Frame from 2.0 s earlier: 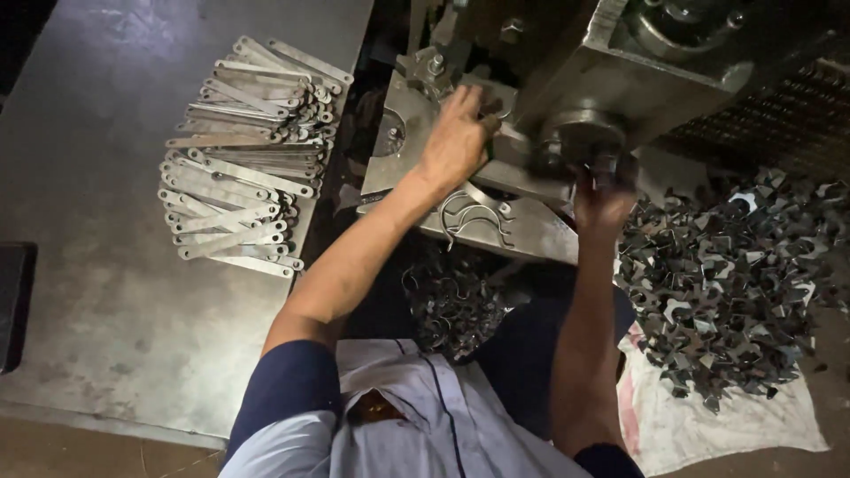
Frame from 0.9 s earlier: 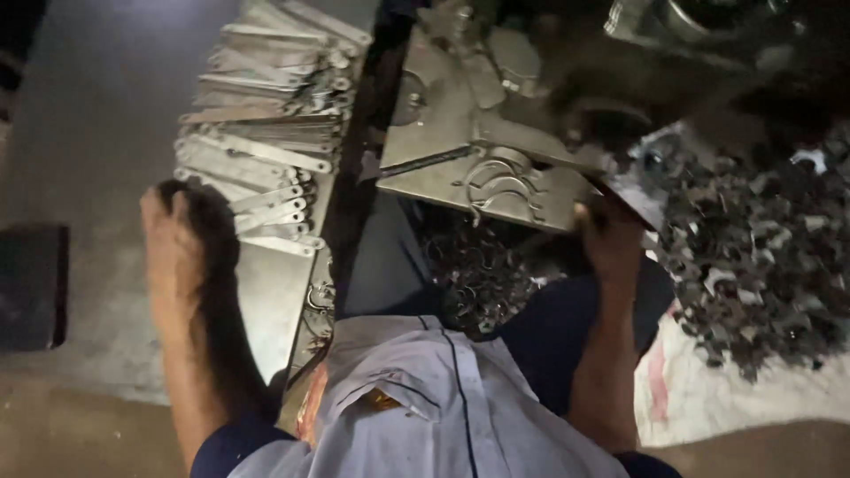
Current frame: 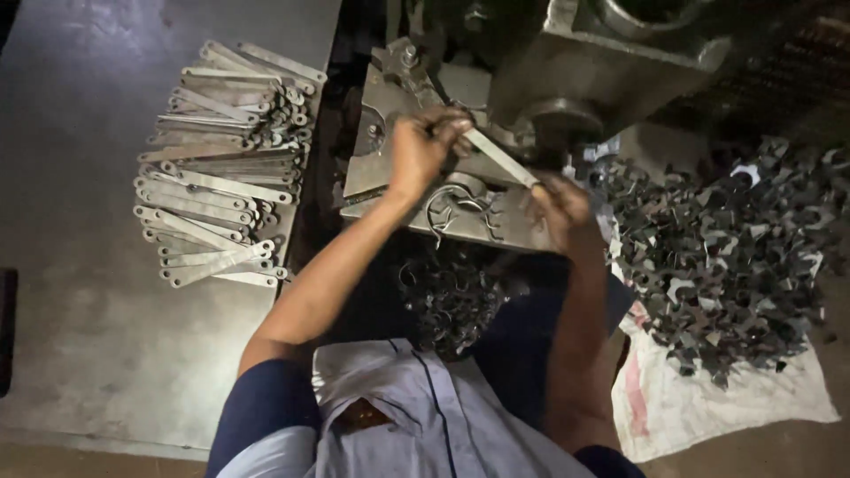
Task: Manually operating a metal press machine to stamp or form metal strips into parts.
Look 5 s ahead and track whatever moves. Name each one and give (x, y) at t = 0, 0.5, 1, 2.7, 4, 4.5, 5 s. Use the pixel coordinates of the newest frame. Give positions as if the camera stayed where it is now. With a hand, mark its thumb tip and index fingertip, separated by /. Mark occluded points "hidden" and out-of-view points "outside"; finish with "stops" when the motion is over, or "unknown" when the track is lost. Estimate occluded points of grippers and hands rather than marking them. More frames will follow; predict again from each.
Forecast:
flat metal strip with end holes: hidden hidden hidden hidden (234, 267) (234, 267) (244, 292)
left hand: (464, 125)/(468, 118) (470, 140)/(467, 127) (286, 278)/(287, 258) (397, 205)/(410, 176) (479, 126)/(486, 121) (460, 162)/(478, 136) (203, 312)/(187, 295)
right hand: (533, 192)/(524, 173) (572, 160)/(591, 143) (583, 240)/(582, 241) (591, 189)/(598, 188) (555, 185)/(554, 182) (595, 174)/(616, 160) (561, 234)/(564, 226)

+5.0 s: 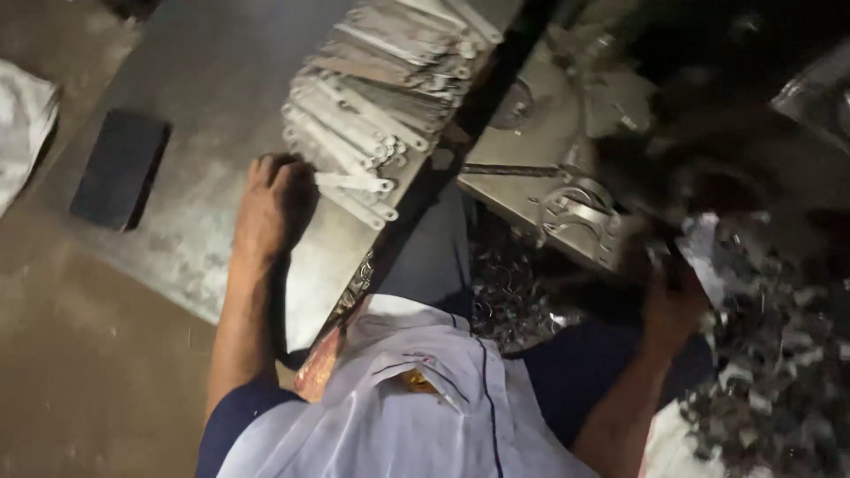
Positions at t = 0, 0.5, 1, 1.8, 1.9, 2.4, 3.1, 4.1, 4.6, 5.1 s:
flat metal strip with end holes: (348, 182) (511, 182) hidden hidden hidden hidden hidden hidden hidden hidden
flat metal strip with end holes: hidden hidden hidden hidden hidden (412, 159) (690, 153) hidden hidden hidden
flat metal strip with end holes: hidden hidden hidden hidden hidden hidden (352, 145) (344, 166) (362, 147) (602, 193)
left hand: (313, 182)/(308, 160) (517, 136)/(540, 119) (648, 139)/(659, 129) (325, 156)/(328, 138) (324, 167)/(327, 151) (413, 145)/(419, 131) (658, 135)/(676, 126) (312, 151)/(320, 128) (302, 140)/(308, 135) (612, 145)/(610, 130)
right hand: (661, 265)/(667, 259) (660, 198)/(688, 191) (745, 208)/(759, 207) (672, 287)/(676, 283) (670, 289)/(674, 286) (662, 270)/(672, 260) (726, 211)/(751, 197) (702, 288)/(696, 289) (685, 279)/(690, 277) (664, 202)/(694, 181)

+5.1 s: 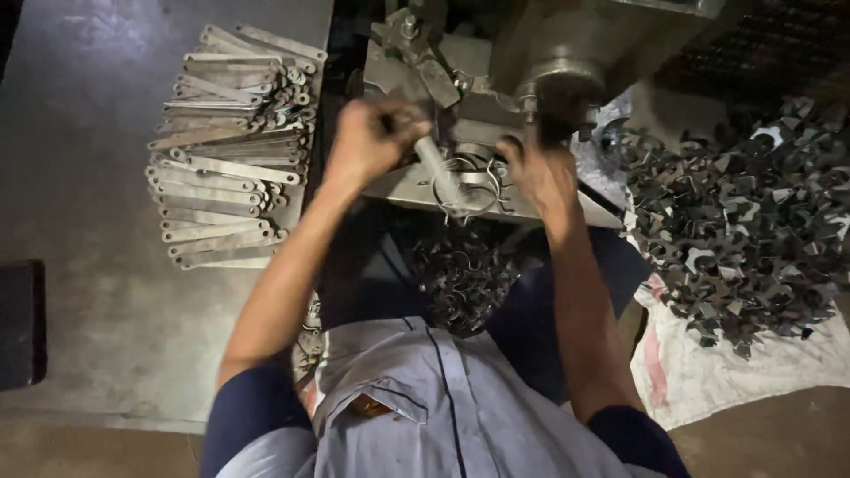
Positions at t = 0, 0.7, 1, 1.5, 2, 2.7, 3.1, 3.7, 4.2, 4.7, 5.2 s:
flat metal strip with end holes: hidden (215, 221) (218, 232) (223, 250) (230, 251) (521, 104) hidden hidden hidden hidden hidden
flat metal strip with end holes: hidden hidden hidden hidden hidden (224, 229) (223, 238) (221, 252) (363, 211) (522, 92) hidden
left hand: (424, 129)/(417, 118) (479, 105)/(481, 90) (420, 163)/(426, 124) (192, 273)/(186, 264) (200, 260)/(190, 237) (483, 93)/(491, 80) (447, 127)/(460, 99) (191, 271)/(182, 258) (349, 180)/(352, 166) (484, 82)/(491, 69) (442, 126)/(456, 97)
right hand: (510, 151)/(524, 122) (619, 114)/(611, 105) (593, 160)/(595, 148) (563, 217)/(566, 213) (549, 210)/(557, 200) (584, 132)/(600, 114) (609, 131)/(622, 116) (569, 210)/(572, 207) (532, 175)/(542, 161) (601, 121)/(589, 125) (621, 142)/(618, 139)

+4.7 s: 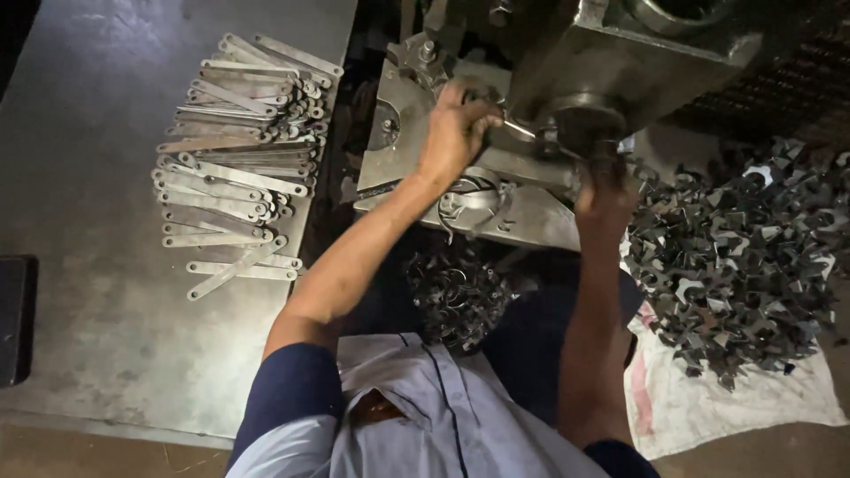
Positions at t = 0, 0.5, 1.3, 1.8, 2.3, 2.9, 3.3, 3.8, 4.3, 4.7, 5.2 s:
flat metal strip with end holes: (236, 268) (236, 268) (229, 258) (514, 159) hidden hidden hidden hidden hidden hidden hidden
flat metal strip with end holes: hidden hidden hidden (210, 262) (210, 262) (211, 284) (227, 233) (508, 165) hidden hidden hidden
left hand: (486, 120)/(494, 109) (443, 162)/(458, 135) (212, 273)/(207, 250) (485, 130)/(487, 122) (463, 154)/(478, 129) (175, 295)/(157, 275) (185, 242)/(195, 218) (478, 134)/(480, 125) (484, 140)/(484, 126) (299, 234)/(305, 201) (198, 286)/(174, 263)
right hand: (599, 163)/(587, 165) (618, 179)/(615, 176) (540, 233)/(546, 222) (557, 198)/(539, 192) (588, 160)/(604, 153) (543, 243)/(553, 233) (534, 251)/(535, 243) (540, 194)/(532, 174) (587, 151)/(602, 142) (590, 223)/(589, 220) (556, 236)/(562, 233)

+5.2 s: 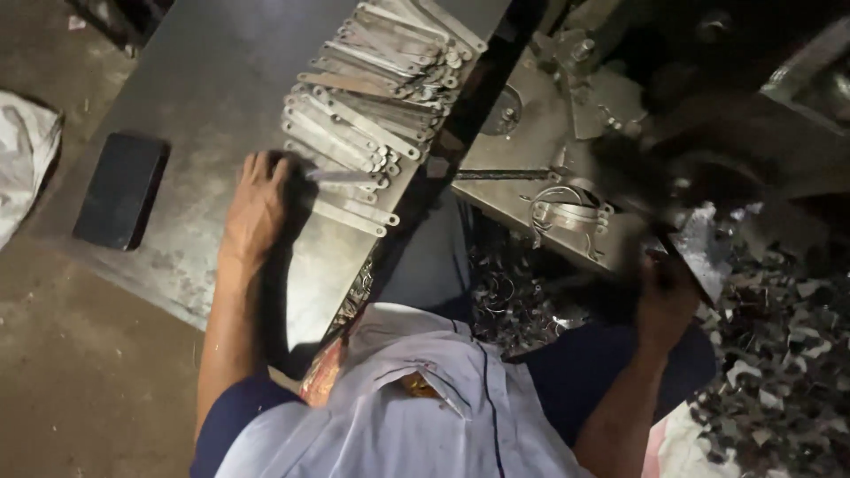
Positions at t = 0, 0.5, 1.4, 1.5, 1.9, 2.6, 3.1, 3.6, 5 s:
flat metal strip with end holes: (340, 177) (418, 129) hidden hidden hidden hidden hidden hidden hidden
flat metal strip with end holes: hidden hidden hidden (344, 169) (341, 187) (594, 195) hidden hidden hidden
left hand: (304, 187)/(291, 159) (432, 114)/(449, 99) (596, 140)/(633, 120) (529, 157)/(557, 133) (305, 198)/(308, 174) (591, 144)/(597, 135) (615, 140)/(626, 125) (547, 161)/(584, 135) (623, 132)/(626, 126)
right hand: (646, 258)/(652, 257) (632, 200)/(663, 181) (709, 213)/(707, 206) (702, 233)/(696, 228) (656, 265)/(663, 261) (645, 196)/(659, 185) (721, 196)/(733, 194) (751, 213)/(751, 196) (693, 213)/(667, 209)

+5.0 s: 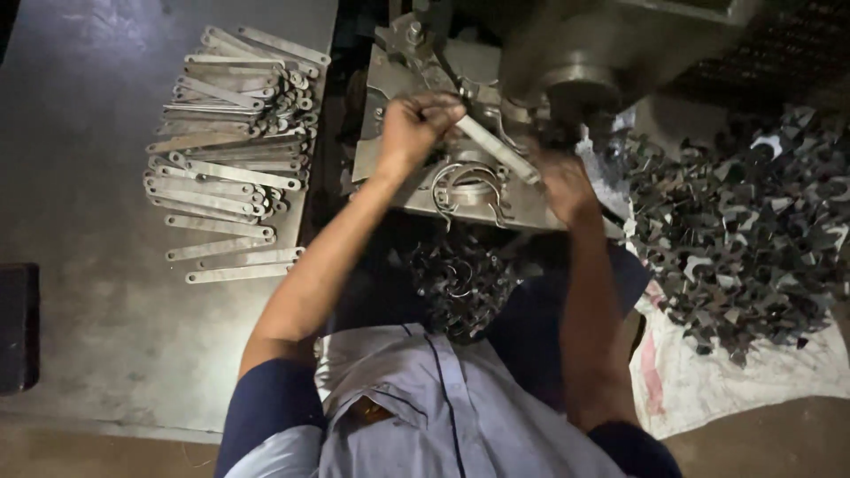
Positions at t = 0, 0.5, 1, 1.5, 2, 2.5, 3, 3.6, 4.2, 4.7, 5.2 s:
flat metal strip with end holes: (242, 272) (242, 272) (242, 272) (259, 259) (384, 236) (521, 109) hidden hidden hidden hidden hidden
flat metal strip with end holes: hidden hidden hidden hidden hidden (263, 249) (263, 249) (277, 253) (277, 229) (516, 112) hidden
left hand: (464, 114)/(465, 108) (485, 98)/(479, 89) (335, 229)/(349, 192) (215, 284)/(202, 261) (362, 191)/(366, 179) (477, 103)/(489, 92) (452, 142)/(462, 105) (235, 254)/(235, 244) (263, 203)/(256, 198) (472, 100)/(475, 91) (486, 95)/(486, 80)
right hand: (559, 161)/(538, 165) (565, 117)/(577, 104) (592, 182)/(605, 171) (571, 211)/(573, 208) (520, 170)/(541, 139) (589, 136)/(587, 128) (606, 140)/(615, 122) (565, 201)/(573, 194) (526, 180)/(536, 162) (558, 160)/(543, 154) (576, 112)/(605, 95)

